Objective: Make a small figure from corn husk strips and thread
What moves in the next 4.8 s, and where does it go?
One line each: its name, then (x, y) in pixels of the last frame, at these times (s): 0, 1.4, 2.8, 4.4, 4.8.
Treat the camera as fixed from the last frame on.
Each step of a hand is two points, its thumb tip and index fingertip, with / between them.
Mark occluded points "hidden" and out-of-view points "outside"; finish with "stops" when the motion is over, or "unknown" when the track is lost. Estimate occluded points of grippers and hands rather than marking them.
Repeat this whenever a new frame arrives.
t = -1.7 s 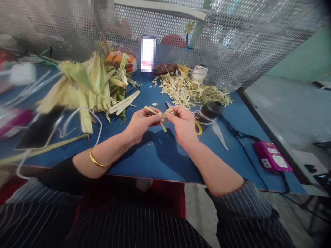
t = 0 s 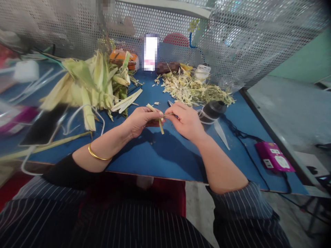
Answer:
length of white thread: hidden hidden hidden (216, 110) (222, 104)
right hand: (167, 115)/(166, 118) (166, 113)/(166, 120) (208, 113)/(205, 113) (224, 109)/(221, 113) (237, 93)/(236, 96)

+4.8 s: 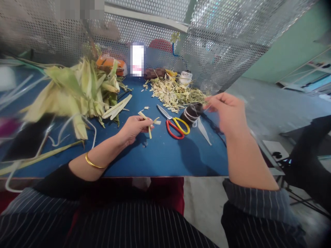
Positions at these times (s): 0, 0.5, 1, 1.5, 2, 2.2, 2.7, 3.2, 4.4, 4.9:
small corn husk figure: (150, 123) (149, 123) (151, 124) (152, 132) (138, 112) (136, 111) (135, 108) (137, 111) (138, 110) (141, 113)
scissors with red and yellow handles: (173, 123) (173, 123) (173, 123) (173, 123) (173, 123) (171, 122) (186, 143) (158, 140) (167, 133) (181, 132)
length of white thread: (201, 108) (229, 101) (243, 139) (163, 139) (135, 136) (134, 133) (135, 136) stops
left hand: (156, 121)/(153, 123) (155, 121)/(153, 123) (154, 123)/(153, 124) (156, 127)/(154, 128) (141, 109)/(138, 108) (139, 107)/(136, 107) (137, 106)/(135, 106) (139, 107)/(137, 108) (139, 106)/(137, 107) (144, 109)/(143, 110)
right hand: (211, 99)/(211, 101) (264, 89)/(264, 89) (208, 148)/(206, 129) (141, 157)/(141, 159) (172, 137)/(172, 132) (181, 131)/(181, 125) (183, 149)/(181, 139) (165, 130)/(154, 140) (164, 129)/(162, 132) (181, 135)/(183, 130)

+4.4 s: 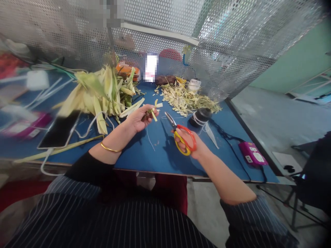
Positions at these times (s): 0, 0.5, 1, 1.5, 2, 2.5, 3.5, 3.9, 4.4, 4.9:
small corn husk figure: (154, 111) (156, 114) (162, 120) (165, 121) (163, 121) (164, 122) (162, 120) (162, 117) (163, 119) (164, 123)
scissors with red and yellow handles: (179, 133) (190, 134) (201, 136) stops
length of white thread: (148, 134) (149, 136) (151, 142) (153, 143) (152, 143) (153, 143) (153, 142) (154, 141) (168, 121) (171, 120)
left hand: (155, 108)/(153, 109) (160, 110)/(158, 112) (167, 118)/(167, 121) (170, 123)/(168, 124) (167, 119)/(165, 123) (169, 122)/(167, 124) (167, 117)/(165, 119) (163, 112)/(164, 114) (165, 115)/(165, 117) (168, 121)/(168, 122)
right hand: (176, 130)/(173, 132) (190, 137)/(192, 132) (168, 118)/(167, 119) (169, 121)/(171, 124) (171, 122)/(166, 118) (172, 122)/(168, 123) (171, 118)/(169, 118) (161, 128)/(160, 122) (169, 122)/(169, 125) (175, 117)/(173, 121)

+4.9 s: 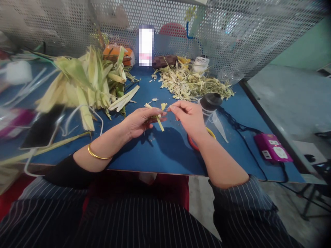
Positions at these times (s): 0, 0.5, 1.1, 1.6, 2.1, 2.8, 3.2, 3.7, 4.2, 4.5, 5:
small corn husk figure: (158, 116) (157, 115) (159, 118) (163, 124) (159, 115) (157, 115) (166, 121) (157, 108) (157, 113) (162, 120) (159, 111)
length of white thread: (167, 111) (167, 109) (165, 116) (167, 118) (161, 116) (165, 117) (167, 117) (161, 115) (161, 115) (165, 119) (162, 116)
left hand: (163, 112)/(163, 113) (162, 111)/(161, 113) (165, 119)/(163, 121) (171, 126)/(169, 127) (165, 112)/(166, 109) (163, 122)/(164, 122) (171, 127)/(170, 119) (163, 110)/(162, 109) (164, 117)/(165, 117) (169, 127)/(166, 122) (164, 113)/(164, 111)
right hand: (171, 107)/(169, 112) (176, 104)/(174, 109) (170, 113)/(167, 116) (167, 112)/(168, 116) (163, 117)/(169, 123) (164, 119)/(162, 123) (165, 113)/(168, 116) (164, 117)/(165, 122) (165, 116)/(164, 122) (168, 113)/(169, 117) (165, 115)/(167, 120)

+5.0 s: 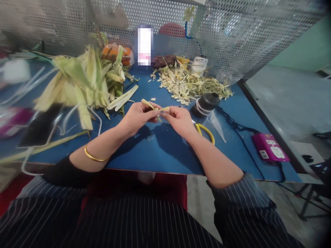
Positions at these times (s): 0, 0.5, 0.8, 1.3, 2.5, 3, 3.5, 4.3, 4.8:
small corn husk figure: (157, 110) (153, 108) (153, 110) (161, 116) (156, 120) (150, 131) (151, 132) stops
length of white thread: (160, 116) hidden hidden hidden hidden (151, 127) hidden hidden (146, 131)
left hand: (162, 112)/(162, 110) (159, 112)/(160, 112) (160, 117)/(161, 118) (166, 119)/(165, 116) (152, 122)/(156, 120) (140, 131)/(144, 129) (145, 131)/(151, 134) (148, 133)/(151, 135) (146, 130)/(146, 131)
right hand: (163, 114)/(165, 119) (160, 119)/(158, 125) (162, 118)/(161, 124) (166, 113)/(167, 118) (161, 116)/(163, 122) (158, 123)/(157, 127) (156, 126)/(151, 128) (157, 130)/(156, 135) (157, 131)/(157, 135)

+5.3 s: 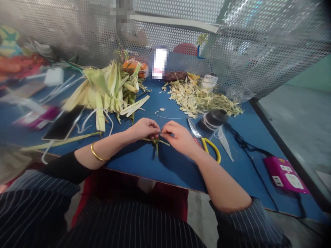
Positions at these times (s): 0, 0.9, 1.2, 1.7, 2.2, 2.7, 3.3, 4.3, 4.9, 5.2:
small corn husk figure: (156, 141) (162, 139) (159, 140) (160, 137) (160, 135) (160, 137) (159, 136) (161, 132) (161, 133) (157, 133)
left hand: (161, 132)/(159, 133) (163, 132)/(163, 133) (164, 131)/(164, 132) (164, 128)/(164, 129) (162, 131)/(162, 130) (158, 129)/(162, 130) (158, 127)/(159, 128) (158, 127)/(159, 129) (159, 127)/(160, 129) (157, 125)/(156, 126)
right hand: (163, 134)/(162, 138) (165, 128)/(166, 126) (164, 133)/(166, 135) (164, 132)/(165, 134) (167, 130)/(164, 128) (166, 131)/(161, 123) (165, 129)/(160, 126) (166, 129)/(164, 126) (165, 128)/(165, 129) (168, 135)/(168, 137)

